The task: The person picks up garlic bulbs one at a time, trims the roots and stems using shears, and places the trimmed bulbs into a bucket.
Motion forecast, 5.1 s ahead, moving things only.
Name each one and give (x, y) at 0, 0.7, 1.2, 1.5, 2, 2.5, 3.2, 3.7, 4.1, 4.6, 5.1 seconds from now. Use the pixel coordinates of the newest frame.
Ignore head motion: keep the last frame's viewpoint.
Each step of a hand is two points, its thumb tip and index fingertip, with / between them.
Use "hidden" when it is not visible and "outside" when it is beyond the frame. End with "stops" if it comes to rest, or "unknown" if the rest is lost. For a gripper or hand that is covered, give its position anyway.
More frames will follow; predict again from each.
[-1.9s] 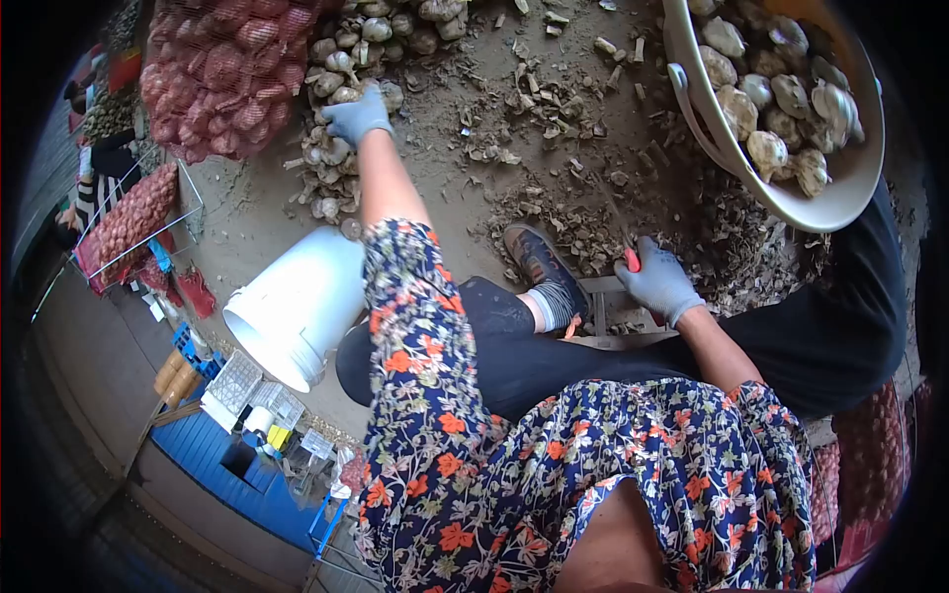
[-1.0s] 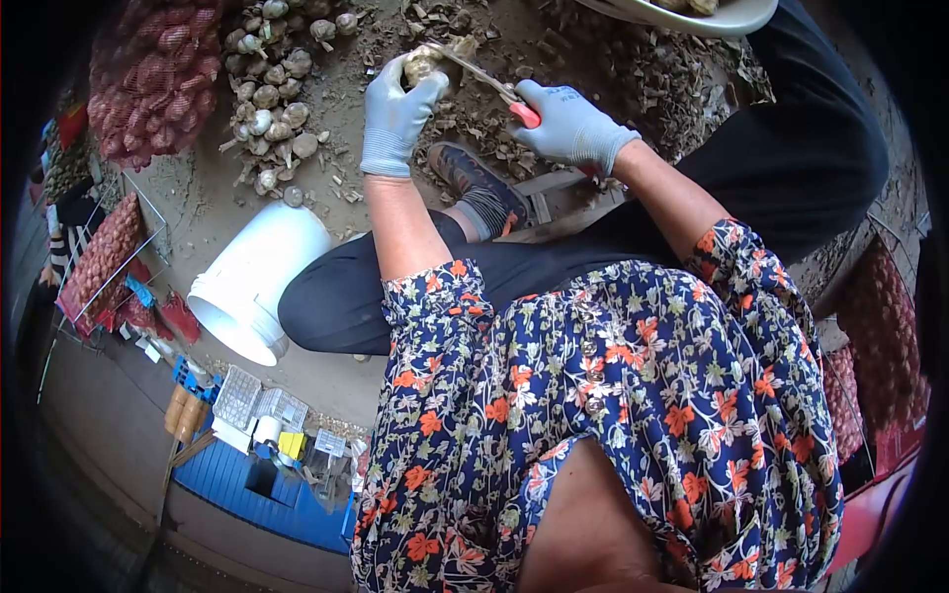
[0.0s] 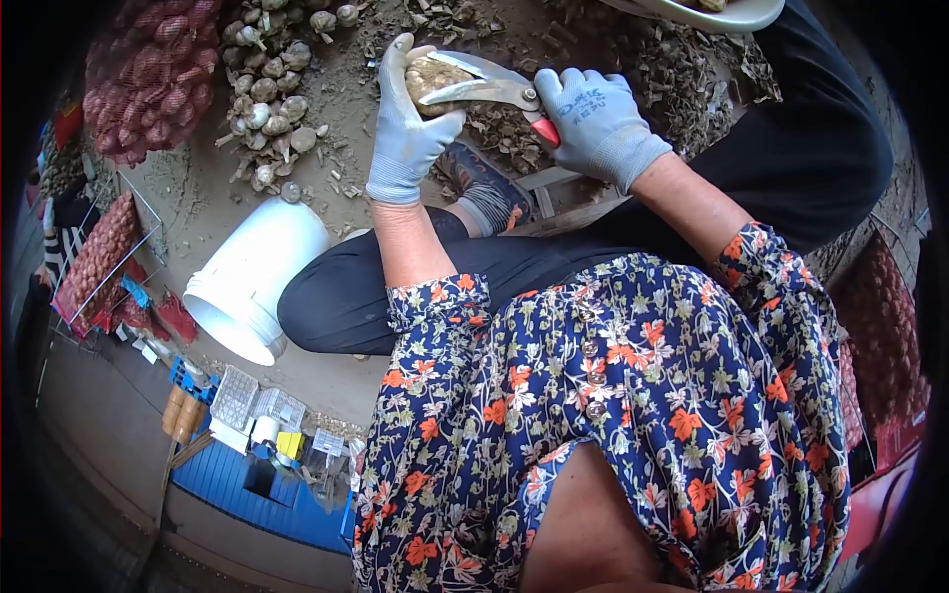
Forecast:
red-handled shears: (525, 96) (552, 102) (547, 136) (536, 122) (514, 89) (538, 98) (554, 109) (536, 103) (531, 85) (527, 73) (545, 98)
garlic bulb: (436, 83) (457, 46) hidden hidden hidden hidden hidden hidden hidden hidden hidden
garlic bulb: hidden hidden (301, 35) (341, 61) (427, 61) (398, 62) hidden hidden hidden hidden hidden
garlic bulb: (347, 15) (347, 15) (347, 15) (347, 15) (347, 15) (347, 15) (378, 17) (405, 20) (440, 30) (435, 54) (456, 36)
left hand: (461, 107)/(410, 40) (487, 48)/(446, 19) (317, 26)/(282, 37) (342, 57)/(336, 46) (455, 88)/(420, 34) (419, 70)/(383, 44) outside (431, 24)/(410, 15) (476, 38)/(443, 18) (461, 75)/(431, 34) (491, 51)/(450, 26)
right hand: (541, 121)/(551, 83) (553, 134)/(571, 119) (540, 150)/(567, 144) (536, 145)/(556, 133) (538, 128)/(544, 85) (534, 133)/(557, 112) (535, 134)/(558, 134) (535, 127)/(550, 105) (527, 115)/(546, 111) (540, 103)/(557, 66) (559, 125)/(574, 111)

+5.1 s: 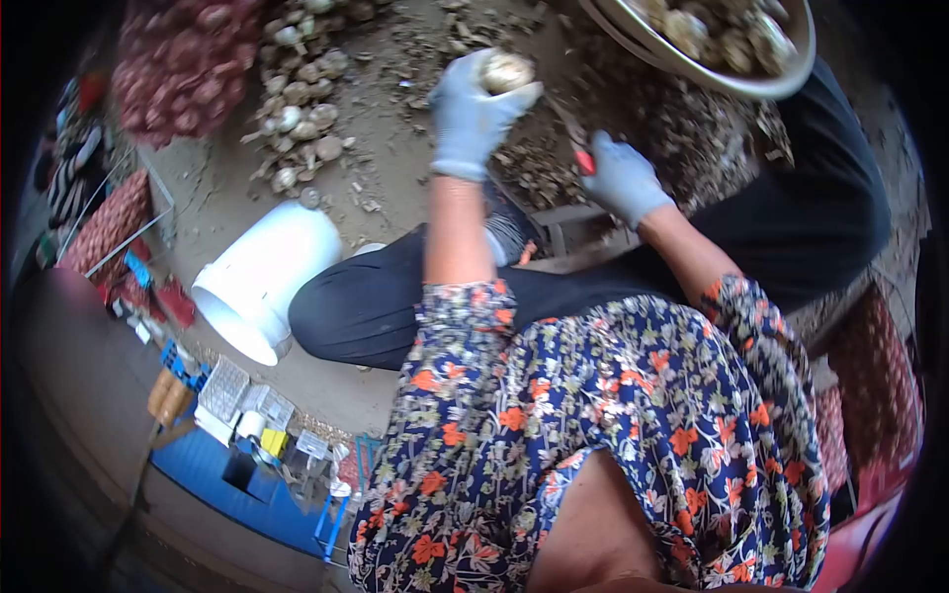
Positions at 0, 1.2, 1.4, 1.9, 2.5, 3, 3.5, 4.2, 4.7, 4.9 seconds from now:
red-handled shears: (575, 139) (543, 120) (544, 119) (555, 130) (571, 131) (579, 136) (557, 138) (561, 132) (585, 127) (577, 123)
garlic bulb: hidden (466, 80) (481, 81) (475, 93) (499, 81) (452, 121) (454, 118) (492, 119) hidden hidden
left hand: (535, 92)/(499, 61) (487, 101)/(461, 70) (494, 102)/(468, 67) (482, 117)/(457, 64) (526, 95)/(503, 65) (472, 148)/(461, 136) (467, 127)/(451, 101) (514, 145)/(488, 95) outside outside
right hand: (585, 166)/(600, 154) (549, 149)/(565, 128) (543, 149)/(559, 142) (564, 166)/(578, 133) (577, 161)/(591, 143) (577, 165)/(599, 153) (570, 169)/(582, 151) (570, 167)/(586, 149) (582, 150)/(594, 140) (568, 144)/(580, 139)

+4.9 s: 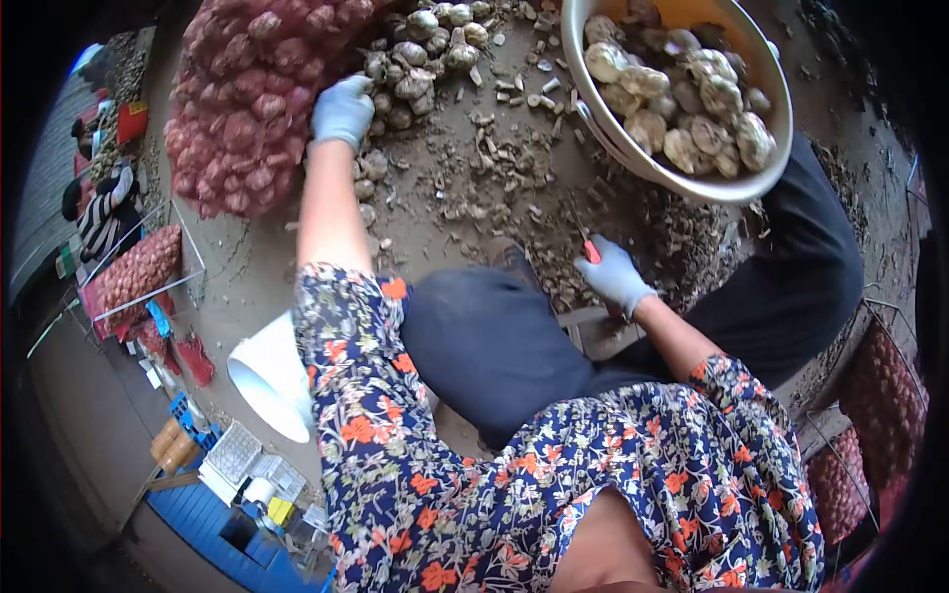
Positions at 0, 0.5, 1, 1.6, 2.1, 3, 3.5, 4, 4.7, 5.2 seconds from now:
red-handled shears: (586, 240) (547, 218) (501, 197) (527, 207) (534, 223) (577, 254) (551, 204) (559, 231) (549, 230) (582, 249)
large white garlic bulb: hidden (413, 114) (436, 181) (449, 204) (470, 206) (628, 132) (654, 98) stops
garlic bulb: hidden hidden (412, 139) (412, 139) (412, 139) (412, 139) (475, 147) (468, 176) (494, 195) (605, 131)
left hand: (362, 95)/(372, 83) (424, 128)/(402, 102) (450, 199)/(416, 162) (459, 220)/(445, 184) (480, 224)/(468, 191) (529, 192)/(517, 99) (494, 163)/(466, 136) (485, 194)/(464, 157) (514, 217)/(493, 177) (572, 195)/(568, 109)
right hand: (578, 260)/(588, 254) (543, 236)/(557, 229) (513, 226)/(525, 196) (537, 231)/(546, 208) (548, 246)/(561, 230) (561, 274)/(571, 285) (546, 225)/(564, 219) (547, 251)/(567, 246) (550, 260)/(571, 233) (579, 257)/(595, 250)

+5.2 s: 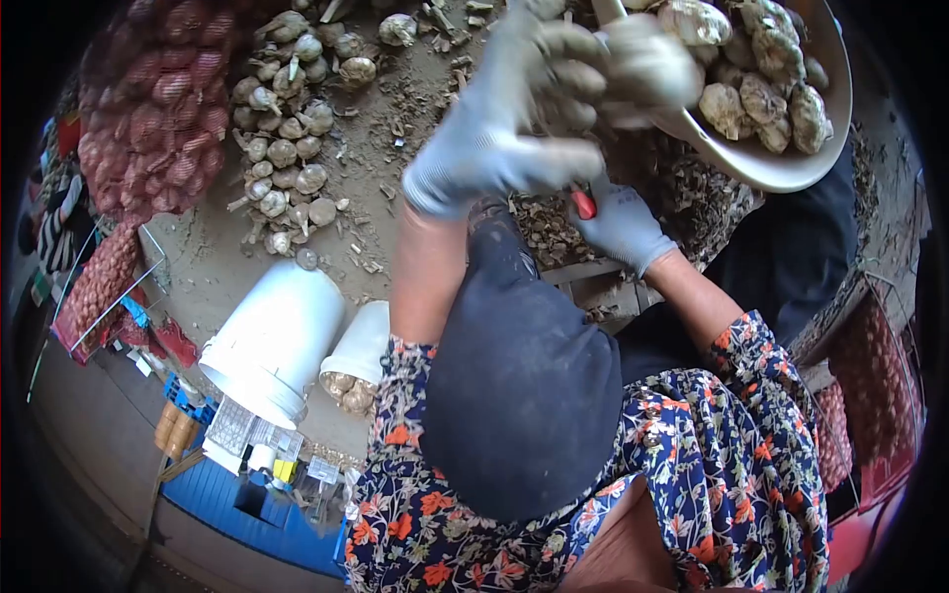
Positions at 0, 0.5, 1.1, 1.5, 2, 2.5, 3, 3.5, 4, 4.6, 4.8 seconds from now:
red-handled shears: (578, 194) (564, 175) (531, 159) (521, 166) (579, 198) (551, 187) (555, 183) (479, 146) (487, 159) (521, 176) (522, 192)
garlic bulb: (397, 30) (403, 42) (451, 137) (449, 143) (426, 148) (484, 107) (690, 15) (690, 15) (690, 15) hidden hidden
garlic bulb: (357, 70) (357, 70) (357, 70) (357, 70) (357, 70) (357, 70) (358, 69) (394, 115) (399, 151) (430, 169) (432, 166)
left hand: (593, 156)/(585, 25) (422, 45)/(382, 46) (469, 170)/(444, 109) (472, 166)/(451, 121) (455, 163)/(429, 127) (518, 136)/(472, 84) (385, 65)/(339, 76) (416, 115)/(394, 103) (427, 163)/(377, 137) (447, 171)/(409, 165) (455, 174)/(418, 159)
right hand: (576, 206)/(593, 194) (565, 200)/(583, 189) (544, 188)/(560, 151) (535, 197)/(549, 168) (577, 221)/(599, 210) (536, 214)/(558, 209) (551, 203)/(568, 196) (479, 171)/(495, 153) (503, 187)/(513, 150) (522, 198)/(546, 186) (528, 214)/(545, 201)

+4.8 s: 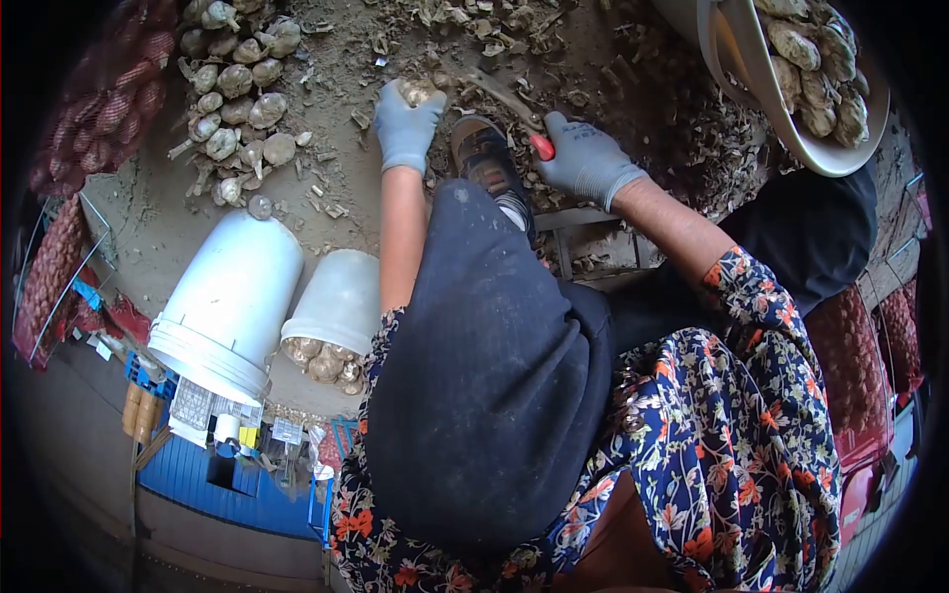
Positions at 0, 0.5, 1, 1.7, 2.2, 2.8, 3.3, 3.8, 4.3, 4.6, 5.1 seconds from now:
red-handled shears: (531, 125) (520, 119) (554, 113) (606, 121) (576, 106) (507, 99) (496, 100) (462, 100) (546, 106) (600, 130) (545, 128)
garlic bulb: (417, 92) (429, 78) (439, 82) hidden hidden hidden hidden hidden hidden hidden hidden
garlic bulb: hidden hidden hidden outside outside (374, 53) (335, 88) (344, 112) (400, 67) hidden hidden
left hand: (445, 101)/(401, 83) (461, 93)/(400, 58) (469, 92)/(416, 66) outside outside (396, 57)/(375, 21) (361, 93)/(342, 58) (401, 119)/(325, 57) (444, 69)/(372, 23) outside (284, 127)/(276, 130)
right hand: (537, 150)/(556, 138) (518, 163)/(554, 122) (556, 138)/(577, 129) (606, 142)/(625, 141) (571, 125)/(587, 120) (506, 141)/(527, 111) (497, 135)/(517, 116) (479, 134)/(490, 80) (554, 136)/(569, 116) (593, 152)/(614, 142) (549, 155)/(562, 137)

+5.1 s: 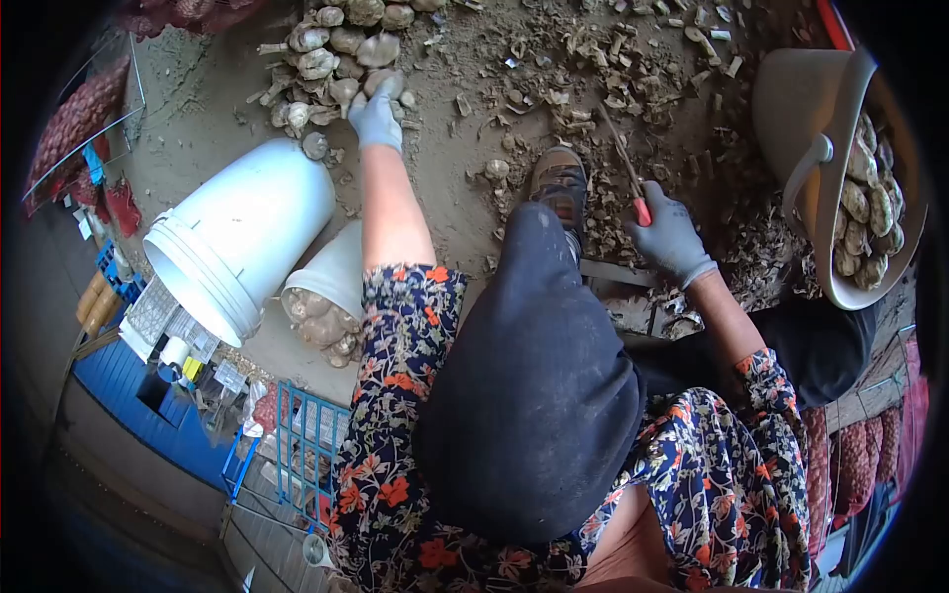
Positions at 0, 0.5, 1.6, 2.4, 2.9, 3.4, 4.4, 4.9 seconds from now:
red-handled shears: (635, 188) (537, 172) (592, 93) (618, 139) (626, 175) (650, 208) (625, 178) (648, 198)
garlic bulb: (383, 85) (425, 132) (526, 101) (533, 89) (583, 108) hidden hidden hidden
small garlic bulb: (497, 170) (497, 170) (497, 170) (497, 170) hidden hidden (474, 167) (166, 349)
left hand: (386, 78)/(374, 76) (403, 163)/(414, 109) (537, 124)/(513, 75) (565, 123)/(518, 54) (604, 141)/(582, 86) (846, 219)/(829, 77) (496, 170)/(479, 153) (164, 325)/(159, 330)
right hand: (630, 213)/(645, 202) (530, 215)/(545, 191) (553, 112)/(547, 115) (622, 173)/(651, 137) (628, 204)/(646, 191) (643, 221)/(655, 224) (622, 197)/(638, 187) (639, 220)/(655, 211)

